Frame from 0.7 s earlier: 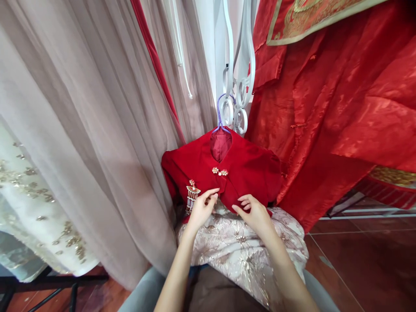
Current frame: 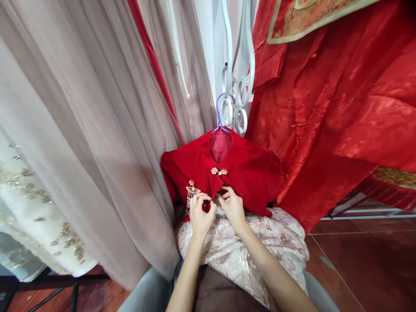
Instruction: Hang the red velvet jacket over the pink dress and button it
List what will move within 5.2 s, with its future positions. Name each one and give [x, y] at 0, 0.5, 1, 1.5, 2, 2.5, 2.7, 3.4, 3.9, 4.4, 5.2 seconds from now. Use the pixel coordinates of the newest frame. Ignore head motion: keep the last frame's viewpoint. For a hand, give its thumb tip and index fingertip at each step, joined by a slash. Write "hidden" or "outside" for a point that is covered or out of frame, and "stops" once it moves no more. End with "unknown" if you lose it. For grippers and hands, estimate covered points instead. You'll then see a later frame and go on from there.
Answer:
left hand: [210, 203]/[210, 201] [201, 204]/[202, 204] [223, 209]/[222, 209] [220, 210]/[217, 215] [196, 191]/[191, 193] [197, 189]/[193, 189] [195, 189]/[193, 188] [197, 192]/[195, 186] [197, 189]/[195, 187] [204, 208]/[202, 210] [202, 207]/[201, 206]
right hand: [219, 194]/[219, 189] [218, 191]/[219, 192] [223, 210]/[225, 208] [222, 213]/[222, 211] [210, 199]/[212, 199] [208, 204]/[207, 202] [202, 196]/[198, 192] [199, 189]/[196, 187] [200, 189]/[201, 183] [216, 212]/[214, 208] [210, 210]/[212, 212]

